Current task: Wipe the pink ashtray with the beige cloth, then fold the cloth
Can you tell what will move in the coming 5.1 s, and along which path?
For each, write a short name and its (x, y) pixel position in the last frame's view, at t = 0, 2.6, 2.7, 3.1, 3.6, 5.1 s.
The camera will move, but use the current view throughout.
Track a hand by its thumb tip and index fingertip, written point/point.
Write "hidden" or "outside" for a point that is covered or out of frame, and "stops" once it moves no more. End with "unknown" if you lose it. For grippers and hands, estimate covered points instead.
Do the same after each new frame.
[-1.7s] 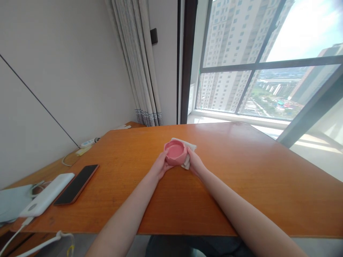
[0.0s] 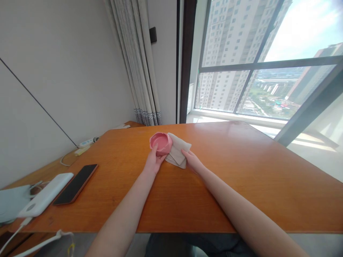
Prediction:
pink ashtray: (161, 143) (229, 145) stops
beige cloth: (178, 151) (182, 163) (180, 161) (168, 160) (173, 153) (173, 154)
left hand: (157, 144)/(159, 143) (175, 157)/(174, 157) (170, 151)/(170, 152) (148, 148)/(148, 148) (152, 153)/(149, 154) (150, 156)/(149, 159)
right hand: (180, 149)/(177, 147) (233, 144)/(235, 143) (236, 139)/(241, 138) (176, 172)/(175, 168) (196, 153)/(195, 148) (197, 159)/(191, 152)

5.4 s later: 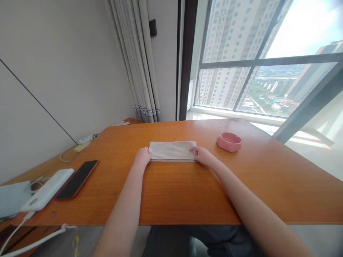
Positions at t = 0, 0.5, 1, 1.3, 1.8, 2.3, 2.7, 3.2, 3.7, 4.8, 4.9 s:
beige cloth: (173, 151) (174, 152) (174, 151) (175, 152) (173, 151) (172, 152) (172, 152) (171, 151) (177, 148) (180, 152) (180, 151)
left hand: (150, 153)/(149, 155) (151, 154)/(150, 154) (165, 148)/(167, 142) (168, 152)/(166, 146) (164, 147)/(162, 141) (159, 148)/(154, 143) (153, 151)/(148, 153) (151, 146)/(149, 143) (180, 153)/(181, 149) (194, 162)/(196, 158) (194, 160)/(194, 152)
right hand: (198, 158)/(190, 152) (198, 157)/(196, 153) (185, 150)/(186, 141) (184, 155)/(186, 146) (176, 150)/(177, 143) (181, 149)/(189, 143) (180, 150)/(186, 142) (173, 155)/(177, 147) (177, 155)/(175, 150) (195, 147)/(192, 146) (196, 144)/(194, 142)

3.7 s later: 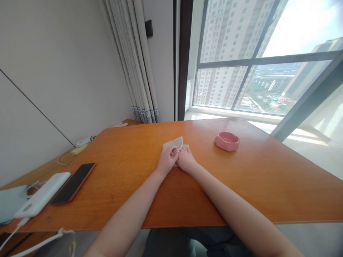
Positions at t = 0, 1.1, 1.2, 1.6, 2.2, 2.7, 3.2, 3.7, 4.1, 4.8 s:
beige cloth: (175, 148) (177, 153) (178, 152) (173, 154) (177, 155) (181, 150) (247, 165) (249, 166) stops
left hand: (177, 153)/(179, 150) (192, 163)/(194, 159) (191, 161)/(191, 153) (173, 153)/(170, 146) (172, 155)/(164, 142) (171, 149)/(161, 135) (173, 153)/(175, 150) (174, 158)/(177, 156) (173, 160)/(177, 159) (177, 159)/(177, 160)
right hand: (175, 156)/(173, 151) (193, 147)/(190, 146) (193, 144)/(192, 142) (172, 154)/(176, 146) (184, 152)/(189, 148) (190, 145)/(191, 143) (252, 159)/(255, 150) (174, 154)/(167, 146) (172, 157)/(165, 153) (198, 139)/(198, 131)

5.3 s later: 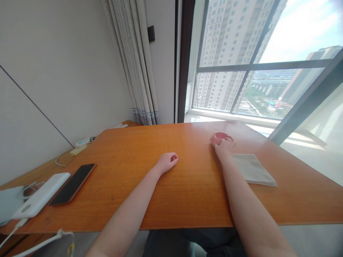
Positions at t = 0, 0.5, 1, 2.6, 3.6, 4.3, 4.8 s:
pink ashtray: (222, 140) (175, 145) (126, 143) (110, 152) stops
beige cloth: (250, 168) (250, 168) (250, 168) (241, 167) (102, 176) (98, 177) (98, 177)
left hand: (177, 160)/(177, 162) (172, 157)/(174, 149) (132, 151)/(128, 149) (165, 176)/(169, 175) (94, 176)/(89, 165) (178, 159)/(182, 154) (178, 162)/(182, 159)
right hand: (214, 142)/(218, 142) (174, 154)/(173, 153) (173, 152)/(172, 150) (246, 162)/(247, 161) (172, 166)/(171, 155) (177, 155)/(170, 147) (177, 160)/(169, 155)

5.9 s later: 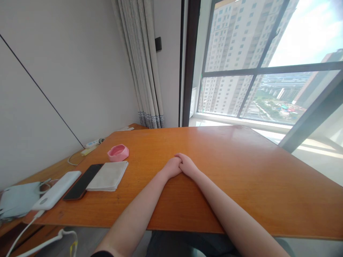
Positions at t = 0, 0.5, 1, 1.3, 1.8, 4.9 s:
pink ashtray: (118, 153) (118, 153) (122, 148) (166, 147) (178, 153) (179, 151)
beige cloth: (108, 176) (108, 176) (108, 176) (108, 176) (108, 176) (180, 154)
left hand: (182, 167)/(187, 164) (130, 146)/(127, 143) (130, 149)/(130, 149) (168, 153)/(168, 155) (180, 163)/(182, 162) (177, 155)/(171, 146)
right hand: (181, 164)/(174, 157) (176, 161)/(174, 156) (178, 161)/(174, 160) (183, 151)/(181, 145) (183, 155)/(180, 152) (179, 162)/(176, 156)

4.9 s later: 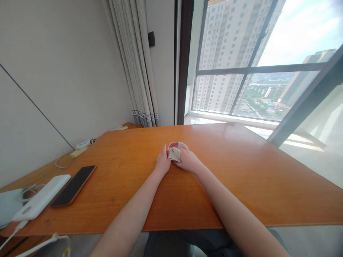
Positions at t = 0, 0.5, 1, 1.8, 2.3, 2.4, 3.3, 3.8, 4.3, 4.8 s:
pink ashtray: (175, 150) (172, 145) (168, 148) (166, 145) (170, 146) (170, 145) (162, 145) (168, 143) (165, 143) (163, 145)
beige cloth: (176, 152) (175, 151) (169, 155) (170, 154) (174, 156) (173, 156) (168, 157) (171, 155) (168, 154) (165, 155)
left hand: (172, 153)/(167, 145) (172, 148)/(170, 143) (163, 145)/(163, 144) (164, 148)/(157, 141) (171, 150)/(160, 138) (169, 150)/(161, 138) (162, 148)/(159, 139) (168, 148)/(162, 140) (162, 145)/(160, 137) (162, 148)/(156, 138)
right hand: (175, 160)/(172, 155) (170, 157)/(169, 154) (171, 158)/(170, 159) (169, 157)/(167, 157) (171, 158)/(166, 155) (170, 158)/(165, 155) (168, 160)/(165, 160) (170, 158)/(165, 156) (169, 158)/(165, 157) (168, 160)/(164, 160)

